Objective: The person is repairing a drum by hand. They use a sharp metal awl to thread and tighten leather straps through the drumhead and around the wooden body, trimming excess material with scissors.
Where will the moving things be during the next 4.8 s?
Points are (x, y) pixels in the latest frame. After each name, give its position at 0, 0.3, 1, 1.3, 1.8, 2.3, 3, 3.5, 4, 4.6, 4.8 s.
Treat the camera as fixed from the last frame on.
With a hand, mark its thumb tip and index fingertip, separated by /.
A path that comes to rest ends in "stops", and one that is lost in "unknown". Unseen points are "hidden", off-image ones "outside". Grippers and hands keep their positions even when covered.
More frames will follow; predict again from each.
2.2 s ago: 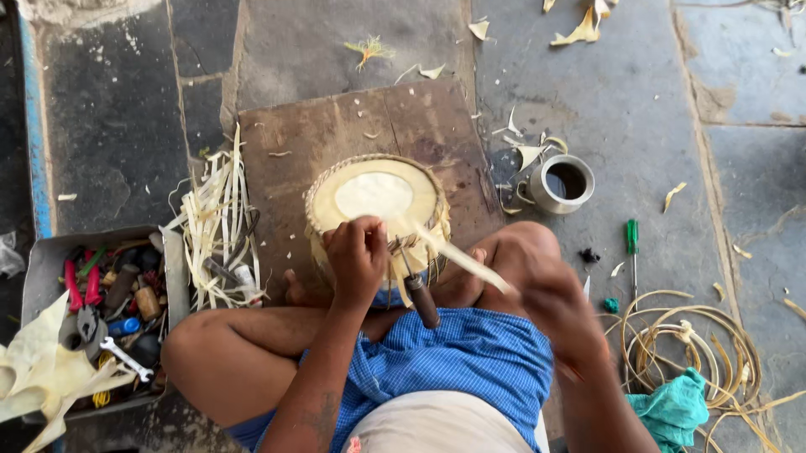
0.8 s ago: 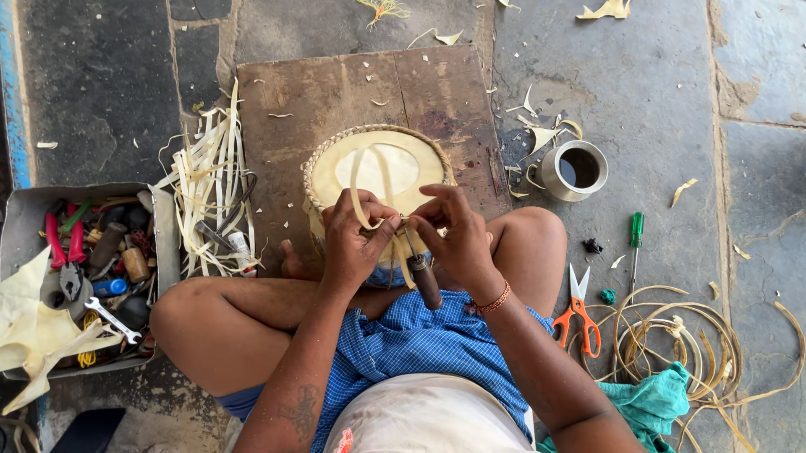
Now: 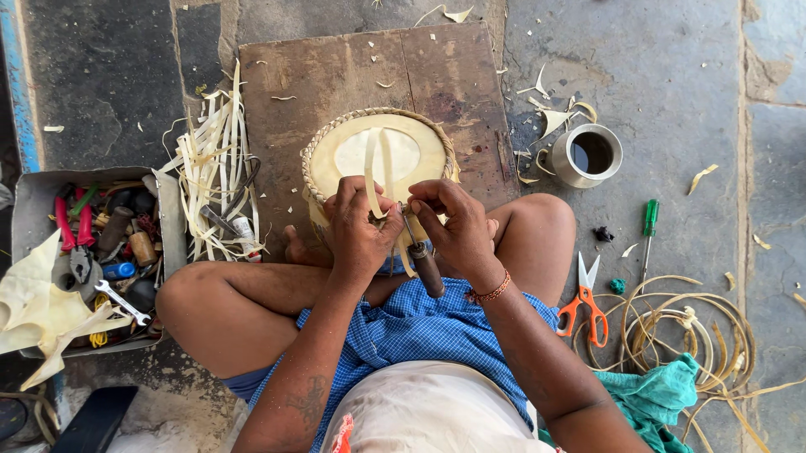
small drum with braided hide head: (378, 174) (381, 173) (380, 175) (381, 186) (388, 167) (406, 204) (403, 192) (402, 194) (398, 182) (399, 172) (408, 186)
wooden-handled metal awl: (424, 268) (424, 268) (424, 268) (414, 252) (457, 286) (459, 297) (462, 310) stops
pale leather lacing strap: (373, 157) (381, 158) (374, 168) (376, 153) (390, 130) (485, 241) (485, 250) (452, 247) (441, 220) (436, 212) (455, 234)
left hand: (399, 209)/(388, 206) (393, 210)/(384, 201) (407, 209)/(390, 205) (400, 184)/(384, 184) (402, 152)/(379, 151) (420, 212)/(422, 196) (421, 226)/(407, 211) (425, 231)/(419, 215) (428, 229)/(424, 217) (420, 225)/(430, 219) (434, 233)/(429, 209)
right hand: (414, 205)/(415, 191) (415, 205)/(414, 192) (416, 207)/(419, 185) (416, 281)/(422, 242) (450, 306)/(447, 265) (455, 346)/(444, 334) (431, 268)/(439, 266) (451, 250)/(462, 244) (433, 239)/(451, 235) (440, 243)/(452, 247) (449, 262)/(463, 261)

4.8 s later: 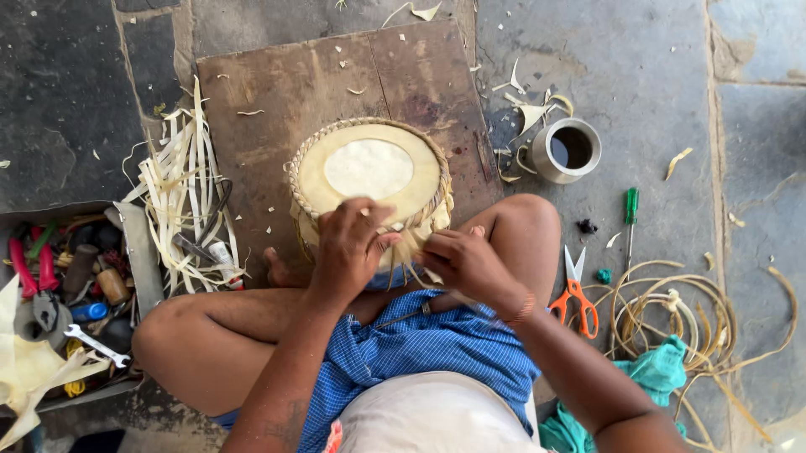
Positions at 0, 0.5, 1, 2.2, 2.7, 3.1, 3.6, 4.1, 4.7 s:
small drum with braided hide head: (370, 186) (359, 168) (344, 178) (351, 196) (351, 192) (343, 189) (356, 203) (349, 192) (349, 192)
wooden-handled metal awl: (441, 305) (468, 320) (604, 144) (335, 180) (303, 176) (285, 213) (315, 247) stops
pale leather lacing strap: (418, 252) (435, 238) stops
pale leather lacing strap: (392, 312) (392, 312) (392, 312) (392, 312) (392, 312) (392, 312) (392, 312) (381, 321) (350, 322)
left hand: (401, 235)/(393, 210) (381, 188)/(367, 182) (372, 253)/(359, 241) (345, 255)/(345, 233) (336, 244)/(331, 218) (331, 246)/(323, 228) (326, 273)/(321, 260) (354, 289)/(362, 297) (393, 317)/(392, 300)
right hand: (418, 261)/(432, 259) (481, 332)/(483, 302) (601, 153)/(619, 134) (377, 150)/(370, 147) (335, 126)/(336, 153) (285, 166)/(318, 204) (401, 307)/(403, 293) (406, 324)/(406, 328) (385, 321)/(374, 309)

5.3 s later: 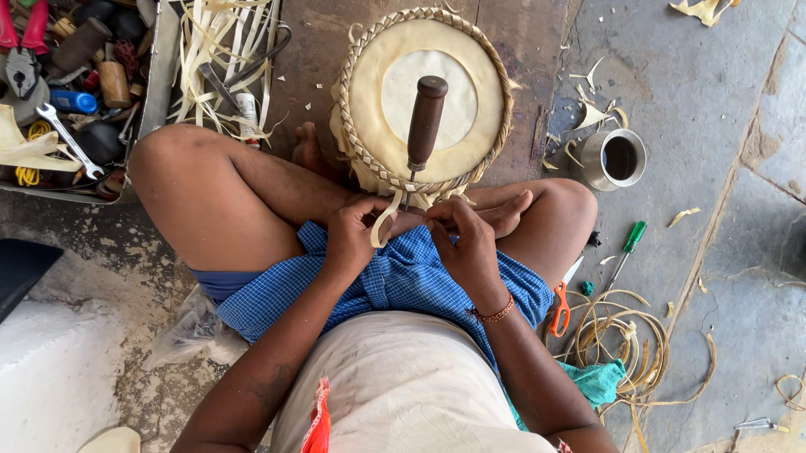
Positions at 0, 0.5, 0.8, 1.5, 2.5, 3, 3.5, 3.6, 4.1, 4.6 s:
small drum with braided hide head: (424, 106) (424, 106) (424, 106) (424, 106) (443, 87) (453, 87) (472, 95) (465, 94) (455, 98) (453, 95)
wooden-handled metal awl: (424, 126) (424, 126) (424, 126) (418, 122) (597, 33) (454, 286) stops
pale leather lacing strap: (382, 226) (381, 226) (384, 225) (394, 222) (424, 175) (475, 166) (565, 98) (566, 93) (562, 141) (670, 120)
left hand: (395, 214)/(393, 208) (403, 212)/(403, 209) (401, 213)/(401, 202) (406, 208)/(392, 195) (437, 156)/(446, 138) (457, 164)/(463, 131) (468, 166)/(483, 138) (471, 158)/(479, 133) (484, 135)/(482, 112) (477, 143)/(480, 126)
right hand: (428, 222)/(431, 215) (411, 215)/(411, 205) (413, 220)/(421, 214) (419, 107)/(434, 72) (637, 25)/(599, 26) (474, 160)/(487, 137) (553, 33)/(552, 43) (527, 68)/(518, 67) (489, 103)/(495, 104) (510, 118)/(521, 123)

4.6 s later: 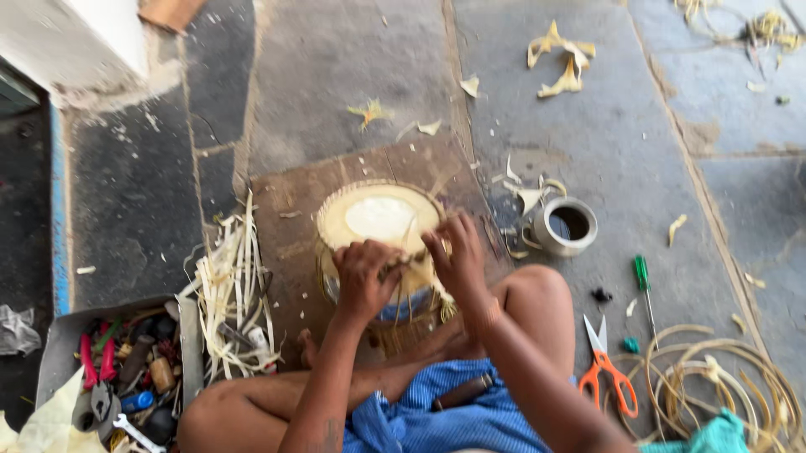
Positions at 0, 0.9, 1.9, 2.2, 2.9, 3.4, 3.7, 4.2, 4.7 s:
small drum with braided hide head: (380, 242) (376, 235) (373, 240) (375, 243) (376, 261) (349, 252) (340, 255) (331, 236) (352, 241)
wooden-handled metal awl: (465, 393) (477, 369) (447, 107) (396, 50) (401, 8) (413, 217) (376, 236) (321, 224) (338, 241)
left hand: (407, 266)/(400, 255) (398, 266)/(397, 257) (391, 290)/(387, 280) (393, 289)/(387, 279) (392, 304)/(387, 293) (363, 289)/(360, 295) (360, 294)/(358, 300) (350, 282)/(349, 272) (350, 279)/(349, 274)
right hand: (422, 236)/(435, 234) (445, 382)/(438, 372) (446, 135)/(478, 104) (392, 76)/(421, 39) outside (422, 192)/(431, 165) (385, 207)/(390, 187) (317, 183)/(311, 204) (306, 206)/(308, 225)

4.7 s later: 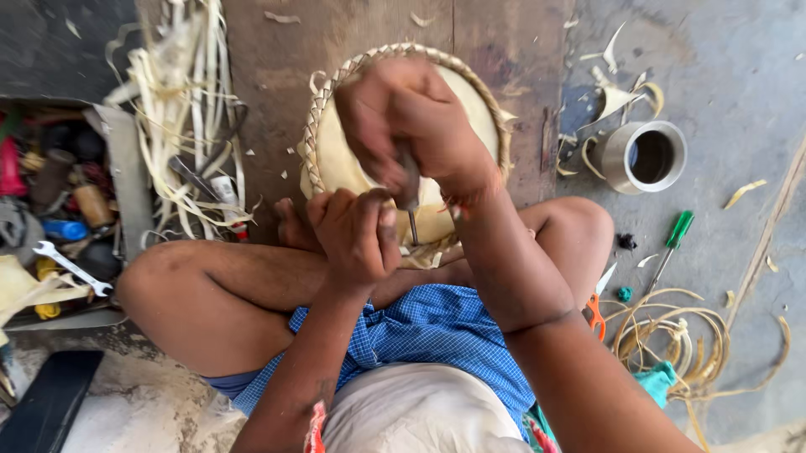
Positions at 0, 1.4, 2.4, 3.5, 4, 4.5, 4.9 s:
small drum with braided hide head: (405, 154) (416, 190) (416, 190) (416, 190) (416, 190) (416, 190) (419, 196)
wooden-handled metal awl: (407, 182) (424, 227) (424, 227) (424, 227) (405, 206) (417, 216) (434, 230)
pale leather lacing strap: hidden (423, 349) (411, 373) (398, 328) (397, 339) (406, 335) (418, 350)
left hand: (386, 205)/(384, 191) (380, 273)/(368, 266) (449, 326)/(449, 294) (400, 260)/(402, 255) (410, 262)/(408, 256) (416, 262)/(406, 257) (413, 271)/(395, 259)
right hand: (359, 90)/(355, 126) (409, 341)/(416, 329) (439, 329)/(429, 320) (447, 222)/(459, 195) (373, 147)/(374, 121) (391, 156)/(389, 139) (419, 166)/(416, 150)

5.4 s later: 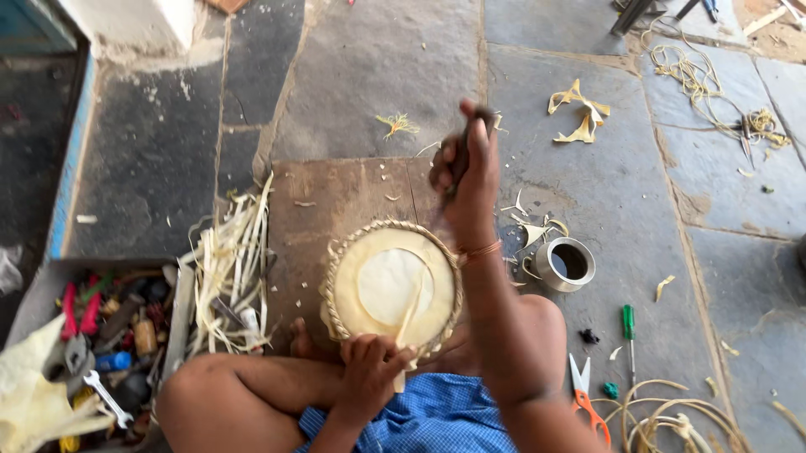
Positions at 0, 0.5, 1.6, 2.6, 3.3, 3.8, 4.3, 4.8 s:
small drum with braided hide head: (393, 292) (380, 273) (383, 266) (369, 277) stops
wooden-handled metal awl: (461, 164) (449, 427) (447, 406) (462, 359) (414, 282) (389, 278) (458, 327) (476, 332)
pale leather lacing strap: (401, 375) (401, 375) (412, 284) (398, 260) stops
left hand: (400, 355)/(415, 345) (391, 332)/(384, 311) (408, 324)/(399, 311) (403, 348)/(402, 327) (402, 348)/(400, 326) (402, 349)/(400, 327) (407, 346)/(402, 343) (408, 343)/(401, 337)
right hand: (479, 136)/(463, 123) (446, 411)/(438, 391) (414, 299)/(423, 286) (452, 375)/(439, 350) (423, 261)/(433, 253) (381, 279)/(388, 255) (467, 357)/(430, 329) (477, 355)/(447, 331)

